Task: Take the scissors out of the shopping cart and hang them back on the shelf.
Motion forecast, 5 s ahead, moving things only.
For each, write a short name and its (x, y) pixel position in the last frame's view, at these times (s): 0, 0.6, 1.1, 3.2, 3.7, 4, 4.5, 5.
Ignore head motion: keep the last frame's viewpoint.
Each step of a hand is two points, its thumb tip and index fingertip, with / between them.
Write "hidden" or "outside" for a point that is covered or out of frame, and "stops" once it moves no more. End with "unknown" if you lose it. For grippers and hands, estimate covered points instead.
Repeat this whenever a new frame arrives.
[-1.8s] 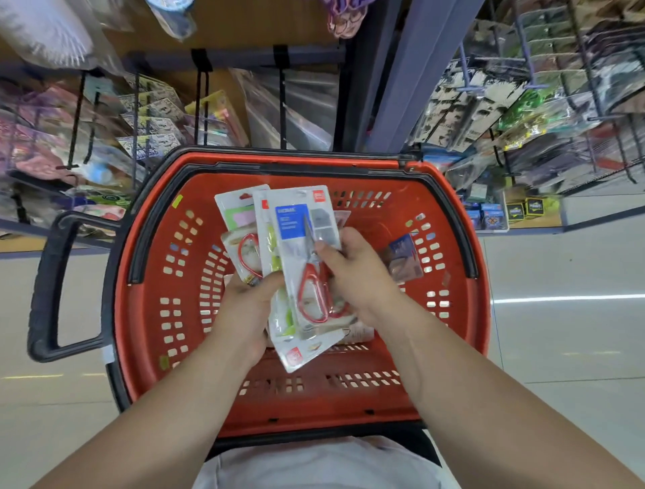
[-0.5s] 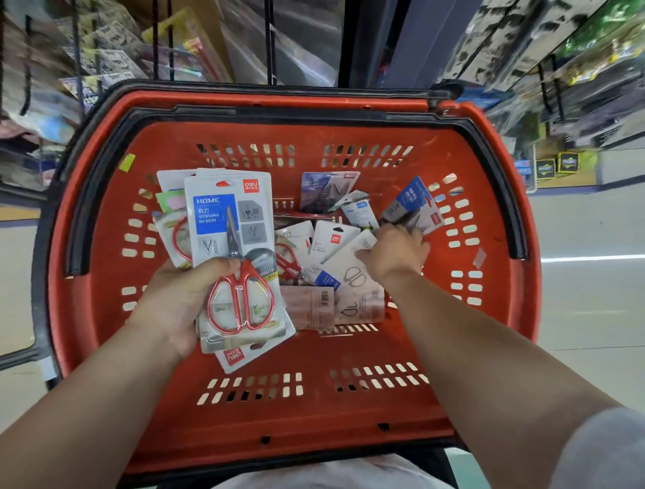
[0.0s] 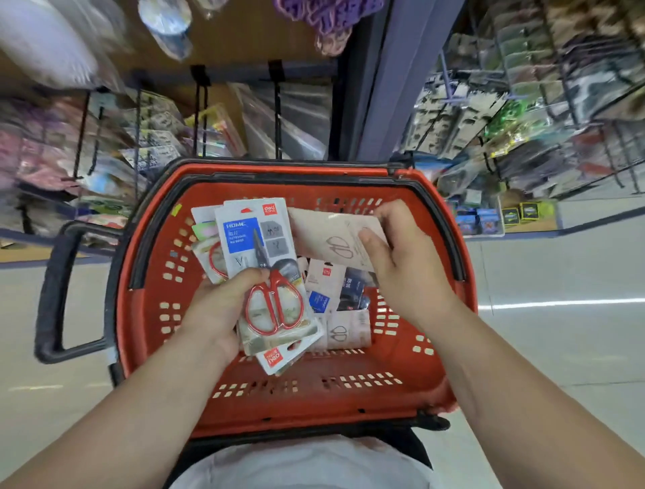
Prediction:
red-handled scissors pack: (338, 239) (297, 258) (32, 208) hidden hidden hidden hidden hidden
red-handled scissors pack: (264, 272) (216, 267) outside hidden hidden hidden hidden hidden
red-handled scissors pack: (214, 264) (142, 253) outside hidden hidden hidden hidden hidden
left hand: (269, 274)/(264, 264) (252, 276)/(257, 251) (29, 280)/(88, 240) unknown
right hand: (363, 232)/(370, 227) (271, 261)/(321, 177) (47, 269)/(241, 142) unknown

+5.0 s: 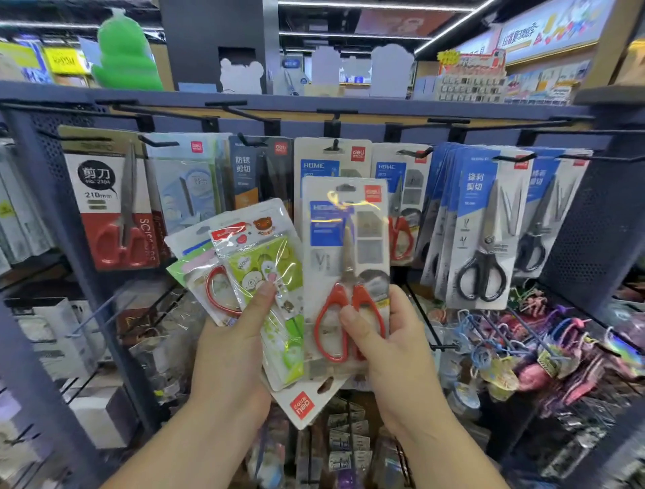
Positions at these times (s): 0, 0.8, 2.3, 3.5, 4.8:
red-handled scissors pack: (346, 274) (419, 231) (399, 205) stops
green cartoon-print scissors pack: (264, 292) (284, 279) (322, 284) (179, 289) (187, 211)
red-handled scissors pack: hidden hidden hidden (107, 284) (72, 268)
red-handled scissors pack: (222, 297) (236, 277) (267, 293) (62, 287) (6, 268)
light green scissors pack: (183, 267) (196, 241) (222, 258) (26, 232) outside
red-handled scissors pack: hidden hidden (238, 224) (53, 205) outside
left hand: (274, 284)/(275, 272) (282, 266)/(283, 247) (293, 276)/(313, 274) (93, 302)/(112, 271) (47, 282)/(49, 255)
right hand: (337, 307)/(350, 287) (416, 259)/(422, 243) (330, 304)/(343, 283) (163, 273)/(175, 260) (188, 153)/(192, 182)

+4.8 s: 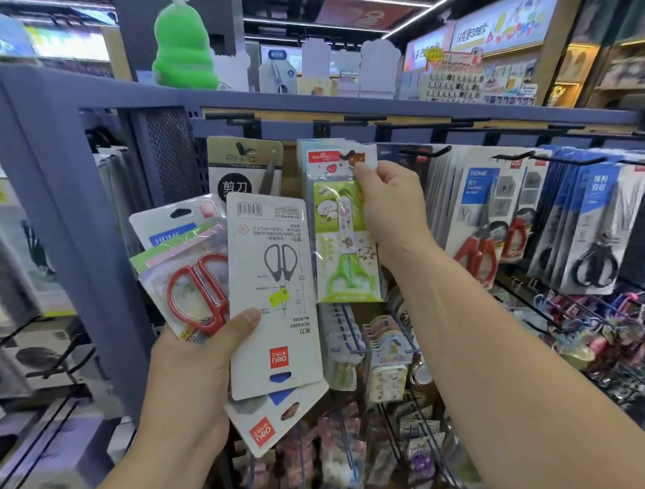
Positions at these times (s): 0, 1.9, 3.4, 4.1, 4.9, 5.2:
green cartoon-print scissors pack: (345, 224) (343, 195) stops
red-handled scissors pack: (272, 294) (381, 335) (595, 229) (591, 212) stops
red-handled scissors pack: (207, 302) (336, 407) (511, 337) (516, 340) (532, 292) (530, 286)
pink scissors pack: hidden hidden (547, 266) (564, 292) (551, 325) (533, 332)
light green scissors pack: (156, 254) hidden hidden (510, 252) (524, 310) (495, 309)
red-handled scissors pack: (176, 224) (320, 296) (509, 228) (510, 230) (521, 243) (491, 245)
left hand: (252, 313)/(243, 283) (346, 349)/(356, 349) (549, 291)/(513, 276) (551, 293)/(519, 278) (569, 314)/(547, 288) (539, 309)/(516, 291)
right hand: (358, 164)/(352, 193) (413, 325)/(383, 324) (592, 224)/(597, 208) (582, 230)/(583, 201) (570, 319)/(570, 318) (568, 326)/(565, 313)

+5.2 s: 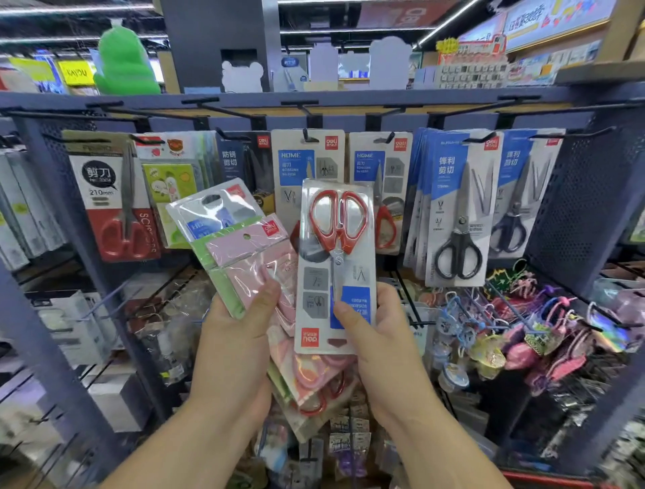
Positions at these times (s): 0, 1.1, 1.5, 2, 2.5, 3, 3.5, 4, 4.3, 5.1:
red-handled scissors pack: (336, 267) (388, 227) (393, 212) (378, 205) (377, 192) stops
pink scissors pack: (274, 302) (257, 301) (255, 304) (242, 297) (228, 290) (175, 285) (104, 285) (89, 279) (96, 207) (137, 192)
light green scissors pack: (220, 274) (190, 273) (186, 274) (173, 271) (160, 269) (127, 277) (71, 275) (54, 290) (51, 274) (36, 267)
red-handled scissors pack: hidden (303, 394) (301, 394) (288, 384) (275, 374) (190, 378) (83, 378) (44, 374) (46, 350) (34, 339)
red-handled scissors pack: (214, 214) (180, 216) (175, 215) (164, 211) (153, 206) (111, 226) (65, 217) (37, 212) (23, 195) (4, 187)
left hand: (275, 279)/(274, 264) (243, 274)/(242, 258) (239, 276)/(236, 263) unknown
right hand: (339, 304)/(346, 292) (411, 177)/(409, 160) (404, 132)/(407, 146) (402, 132)/(400, 154) (363, 168)/(403, 135) (164, 309)/(190, 271) (124, 252)/(130, 247) (136, 209)/(121, 226) (132, 137)/(121, 165) (162, 129)/(164, 160)

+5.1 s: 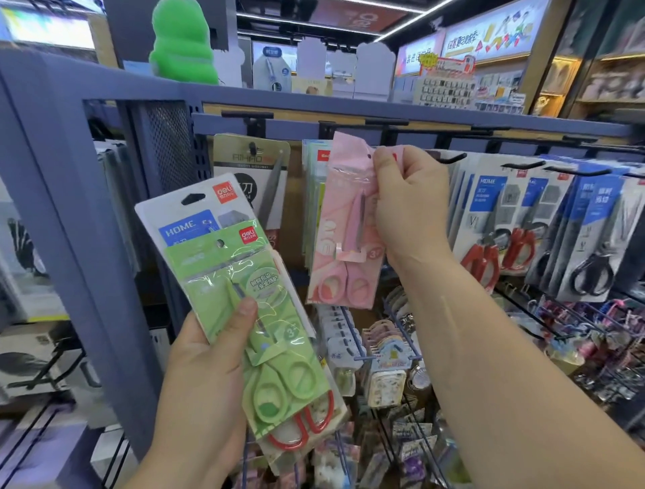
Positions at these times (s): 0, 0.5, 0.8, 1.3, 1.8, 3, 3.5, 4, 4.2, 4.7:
pink scissors pack: (351, 222) (340, 214) (338, 204) (338, 204) (338, 204) (338, 204) hidden hidden hidden hidden
light green scissors pack: (252, 325) (260, 322) (279, 335) (295, 325) (319, 316) (363, 236) (351, 225) (356, 217) stops
red-handled scissors pack: (302, 423) (305, 425) (316, 437) (314, 428) (284, 370) (276, 336) (279, 341) (323, 348) (382, 333) (573, 311)
red-handled scissors pack: (197, 217) (205, 213) (229, 232) (231, 261) (242, 263) (219, 227) (222, 224) (272, 228) (343, 234) (496, 289)
left hand: (249, 305)/(250, 276) (253, 299)/(258, 269) (280, 303)/(284, 281) (258, 304)/(292, 293) (251, 299)/(276, 291) (226, 273)/(250, 263) (226, 271)/(253, 258) (279, 274)/(301, 265) (337, 275)/(350, 262) (448, 293)/(462, 279)
right hand: (381, 148)/(375, 184) (372, 159)/(381, 169) (250, 284)/(275, 249) (304, 254)/(307, 246) (346, 246)/(336, 257) (392, 160)/(389, 197) (375, 160)/(373, 193) (318, 331)/(336, 289) (376, 319)/(388, 288) (581, 298)/(562, 279)

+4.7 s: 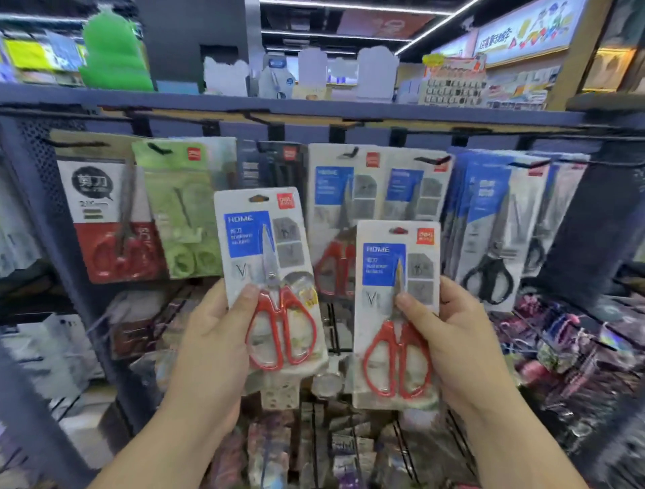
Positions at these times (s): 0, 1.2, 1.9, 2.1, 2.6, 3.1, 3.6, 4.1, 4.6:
red-handled scissors pack: (396, 313) (447, 234) (462, 244) (455, 247) hidden hidden hidden hidden hidden
red-handled scissors pack: (270, 280) (411, 251) (441, 239) (431, 230) (424, 219) (421, 210) hidden hidden hidden
left hand: (250, 285)/(270, 271) (369, 247)/(398, 241) (408, 225)/(424, 226) (403, 225)/(414, 227) (396, 216)/(398, 227) (411, 311)/(390, 285) outside outside outside
right hand: (401, 298)/(395, 277) (461, 212)/(474, 246) (472, 244)/(465, 250) (461, 241)/(454, 248) (452, 241)/(442, 233) (495, 346)/(490, 342) outside outside outside

